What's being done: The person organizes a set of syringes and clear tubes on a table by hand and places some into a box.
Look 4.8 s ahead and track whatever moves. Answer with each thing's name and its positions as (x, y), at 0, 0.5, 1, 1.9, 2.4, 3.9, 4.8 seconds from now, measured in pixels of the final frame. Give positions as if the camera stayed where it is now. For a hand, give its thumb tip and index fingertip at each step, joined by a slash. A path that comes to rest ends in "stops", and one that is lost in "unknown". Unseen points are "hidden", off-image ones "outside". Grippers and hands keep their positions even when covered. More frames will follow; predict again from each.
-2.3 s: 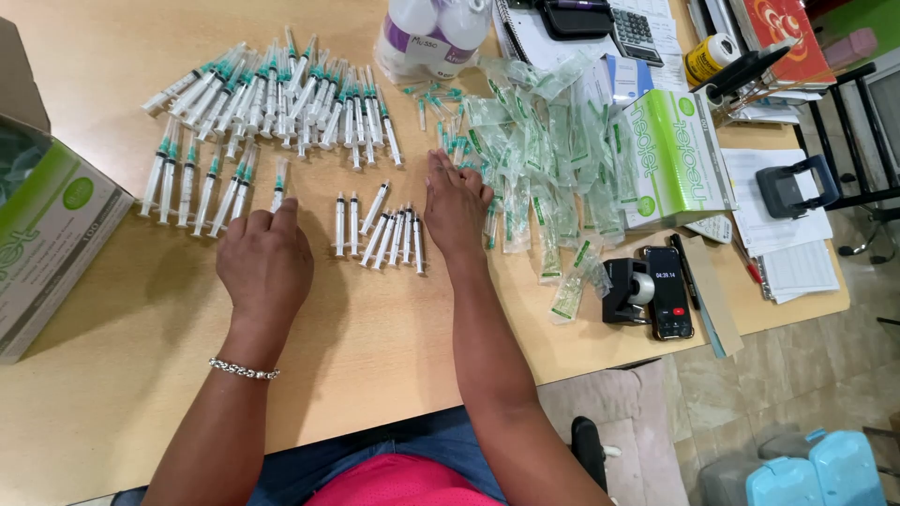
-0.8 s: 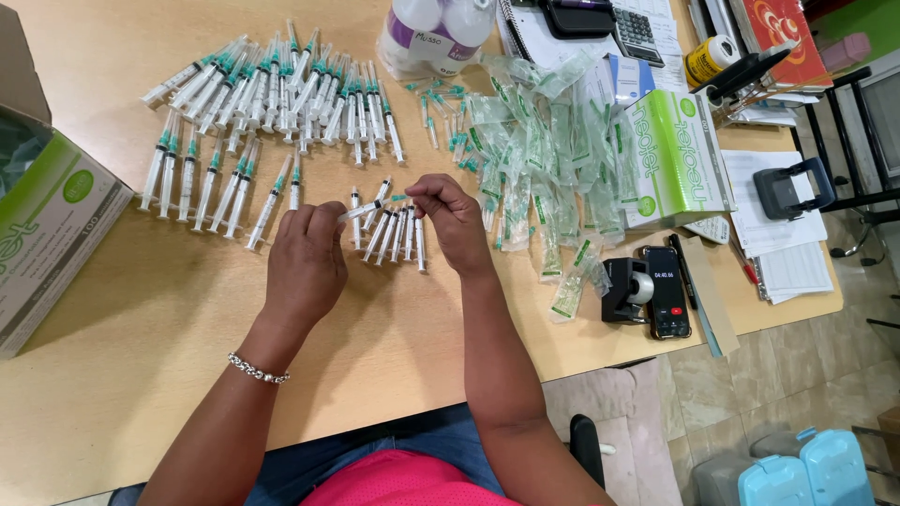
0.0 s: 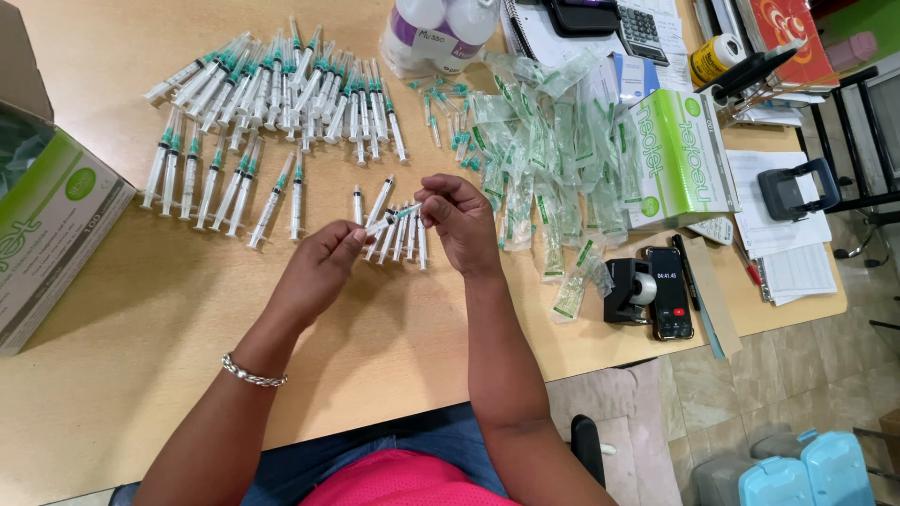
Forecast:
syringe with green needle: (297, 204) (297, 204) (267, 194) (262, 214) stops
clear syringe: (377, 226) (381, 227) (281, 198) (273, 209) stops
clear syringe: (357, 209) (357, 209) (357, 209) (359, 222) (356, 205) (375, 228) (285, 219)
capped green needle: (412, 209) (409, 202) (280, 174) (268, 161) (268, 161) (268, 161) hidden
capped green needle: hidden hidden hidden (461, 171) (444, 173) (402, 198) (278, 175)
left hand: (358, 227)/(374, 241) (374, 237)/(379, 256) (295, 230)/(293, 204) (343, 241)/(339, 224) (338, 220)/(357, 221) (375, 238)/(380, 232) (362, 233)/(358, 209)
right hand: (427, 201)/(426, 184) (400, 203)/(405, 197) (451, 173)/(457, 153) (462, 186)/(469, 178) (453, 179)/(445, 168) (394, 200)/(397, 196) (441, 185)/(434, 167)

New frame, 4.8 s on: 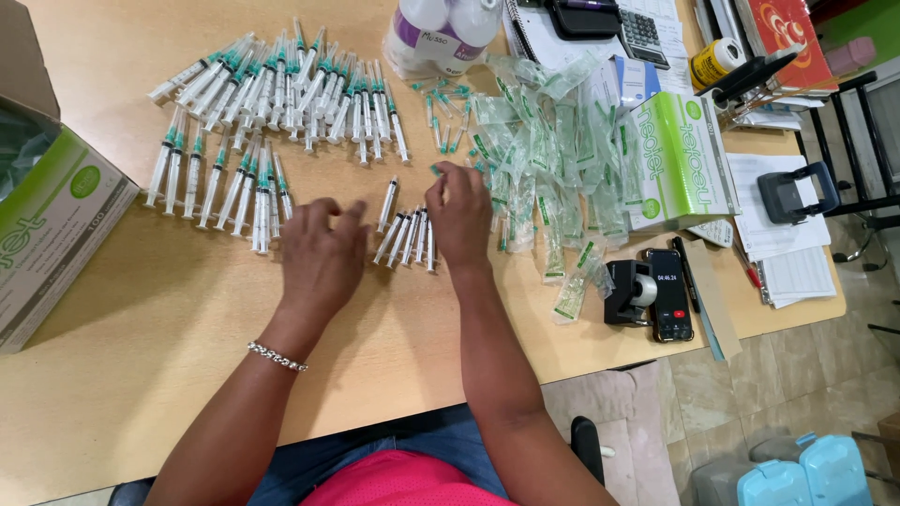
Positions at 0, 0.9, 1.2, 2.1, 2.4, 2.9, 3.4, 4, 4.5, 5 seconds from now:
clear syringe: (387, 205) (370, 210) (381, 216) (393, 226) (394, 233) (323, 207) (300, 220) stops
clear syringe: (387, 238) (387, 238) (387, 238) (387, 238) (387, 238) (387, 238) (387, 238) (377, 235) (373, 217) (387, 222)
capped green needle: (439, 171) (429, 188) (425, 190) (420, 197) (416, 208) (331, 180) (300, 173) stops
capped green needle: hidden hidden hidden hidden hidden hidden (464, 177) (454, 184) (442, 177) (423, 192)
left hand: (364, 230)/(360, 206) (357, 222)/(362, 227) (367, 227)/(367, 234) (377, 237)/(389, 258) (383, 241)/(390, 264) (327, 235)/(333, 210) (381, 248)/(366, 225) (369, 256)/(359, 245) (363, 237)/(362, 220) (375, 239)/(387, 232)
right hand: (443, 184)/(437, 166) (441, 178)/(428, 181) (434, 181)/(426, 185) (420, 193)/(411, 191) (416, 201)/(418, 195) (466, 183)/(467, 168) (464, 193)/(466, 186) (452, 199)/(459, 186) (438, 182)/(443, 163) (420, 191)/(422, 188)

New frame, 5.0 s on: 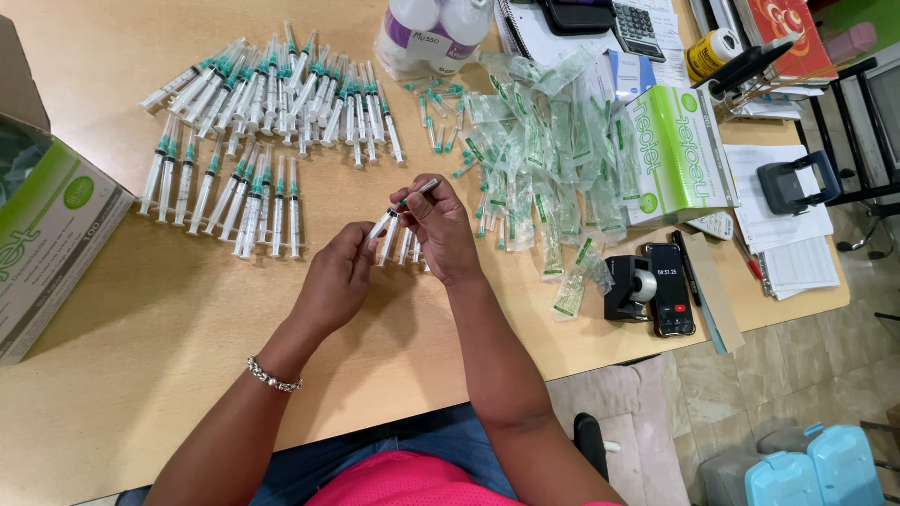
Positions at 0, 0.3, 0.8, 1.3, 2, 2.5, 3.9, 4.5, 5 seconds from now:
clear syringe: (381, 225) (380, 227) (379, 228) (390, 241) (314, 209) (311, 227) stops
clear syringe: (388, 240) (388, 240) (388, 240) (388, 240) (388, 240) (395, 232) (381, 222) (380, 225) (346, 218)
capped green needle: (416, 194) (416, 194) (411, 198) (416, 213) (308, 180) stops
capped green needle: hidden hidden hidden hidden hidden (455, 187) (409, 195) (406, 196) (364, 194)
left hand: (370, 242)/(382, 234) (370, 243)/(381, 236) (368, 246)/(376, 238) (381, 247)/(395, 262) (341, 241)/(325, 216) (395, 253)/(381, 236) (369, 227)/(388, 243) (372, 231)/(383, 244) (344, 234)/(354, 210)
right hand: (414, 193)/(416, 190) (411, 194)/(415, 191) (403, 200)/(407, 195) (416, 210)/(421, 198) (445, 182)/(449, 169) (454, 196)/(457, 184) (414, 179)/(415, 181) (396, 195)/(403, 190) (432, 165)/(432, 140)

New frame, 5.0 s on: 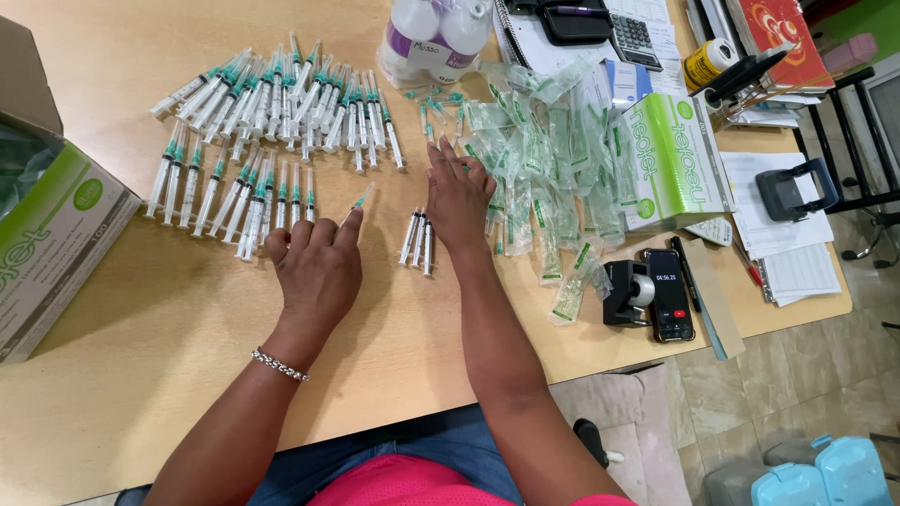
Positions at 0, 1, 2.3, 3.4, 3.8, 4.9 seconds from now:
clear syringe: (346, 221) (314, 217) (314, 217) hidden hidden hidden
clear syringe: (409, 236) (392, 223) (396, 203) (339, 196) (325, 208) (318, 218)
clear syringe: (419, 239) (419, 239) (419, 239) (419, 239) (419, 239) (380, 209)
capped green needle: (364, 198) (339, 180) (339, 180) hidden hidden hidden
capped green needle: hidden (442, 186) (425, 176) (362, 175) (345, 186) (346, 182)
left hand: (343, 237)/(354, 214) (396, 255)/(387, 240) (381, 213)/(391, 224) (341, 211)/(345, 185) (320, 217)/(315, 202) (366, 223)/(380, 212)
right hand: (431, 170)/(431, 145) (436, 187)/(440, 182) (421, 173)/(421, 177) (447, 166)/(440, 146) (424, 177)/(427, 159) (428, 179)/(426, 165)

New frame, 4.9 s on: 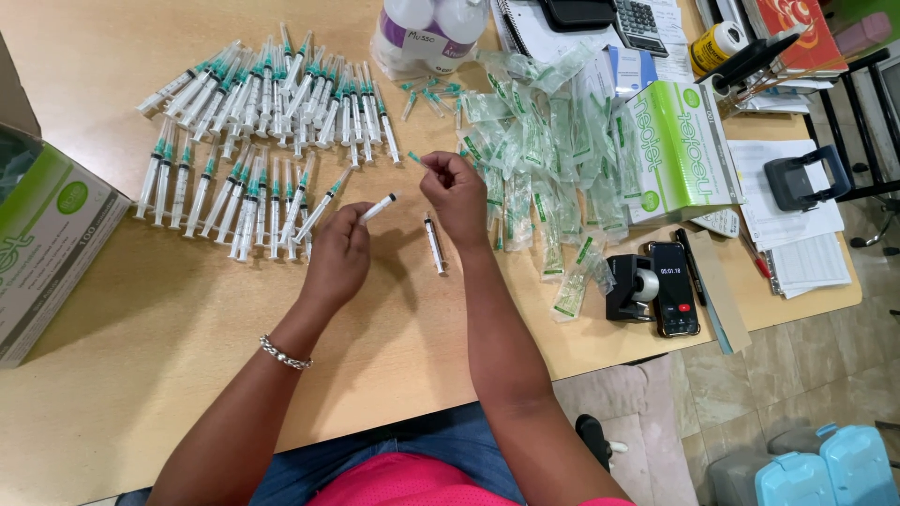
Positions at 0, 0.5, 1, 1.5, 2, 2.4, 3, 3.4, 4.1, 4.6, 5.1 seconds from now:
clear syringe: (375, 209) (376, 206) (375, 209) (385, 208) (318, 207) (310, 208) stops
clear syringe: (435, 245) (435, 245) (435, 245) (435, 245) (435, 245) (435, 245) (405, 236) (392, 238) (377, 214) (380, 220) (372, 211)
capped green needle: (420, 160) (421, 181) (406, 190) (415, 182) (328, 178) (324, 169) stops
capped green needle: hidden hidden hidden hidden hidden (449, 176) (447, 160) (434, 172) (404, 184) stops
left hand: (363, 223)/(377, 211) (360, 213)/(378, 212) (360, 214)/(375, 215) (374, 216)/(386, 230) (325, 229)/(330, 197) (334, 228)/(316, 233) (425, 267)/(408, 253) (378, 258)/(372, 249) (364, 224)/(374, 229) (374, 223)/(394, 235) (369, 221)/(360, 220)
right hand: (426, 176)/(424, 162) (433, 165)/(422, 167) (414, 173)/(404, 181) (403, 181)/(398, 187) (443, 170)/(446, 150) (444, 177)/(452, 172) (436, 181)/(444, 173) (436, 187)/(433, 174) (397, 175)/(402, 177) (407, 182)/(408, 160) (393, 183)/(398, 183)

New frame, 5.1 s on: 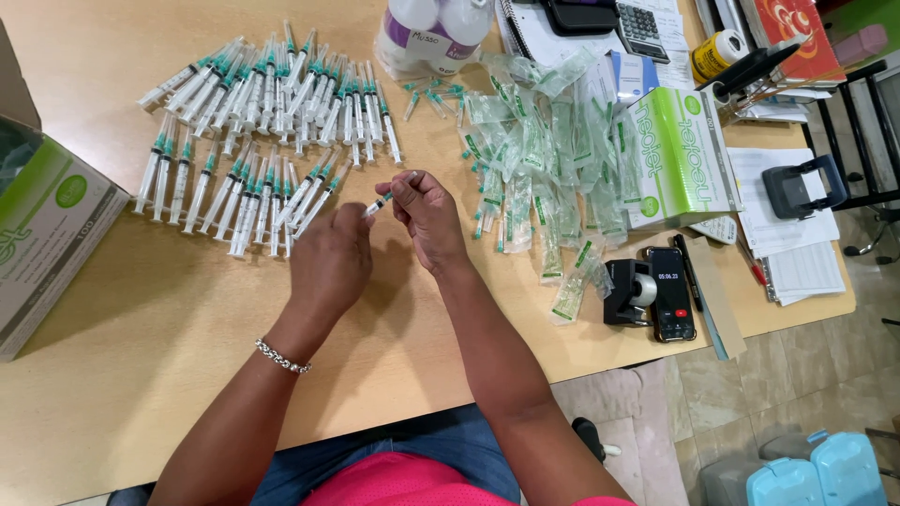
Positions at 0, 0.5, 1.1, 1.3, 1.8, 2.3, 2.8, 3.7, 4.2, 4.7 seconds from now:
clear syringe: (371, 209) (313, 211) stops
capped green needle: (402, 188) (337, 177) stops
clear and green syringe wrapper: hidden hidden hidden hidden outside (316, 201) (353, 243) (359, 223) (321, 217) (584, 203)
clear syringe: hidden hidden hidden hidden hidden hidden hidden hidden (248, 203) (373, 250)
left hand: (368, 220)/(359, 218) (218, 197)/(196, 198) outside outside outside (285, 186)/(287, 189) (339, 250)/(324, 256) (309, 219)/(326, 205) (224, 194)/(235, 191) (392, 261)/(376, 239)
right hand: (394, 182)/(398, 182) (348, 206)/(340, 192) (346, 211)/(339, 197) (347, 211)/(339, 198) (351, 210)/(342, 198) (336, 243)/(336, 196) (362, 247)/(353, 230) (391, 222)/(390, 211) (397, 218)/(398, 215) (578, 184)/(579, 180)

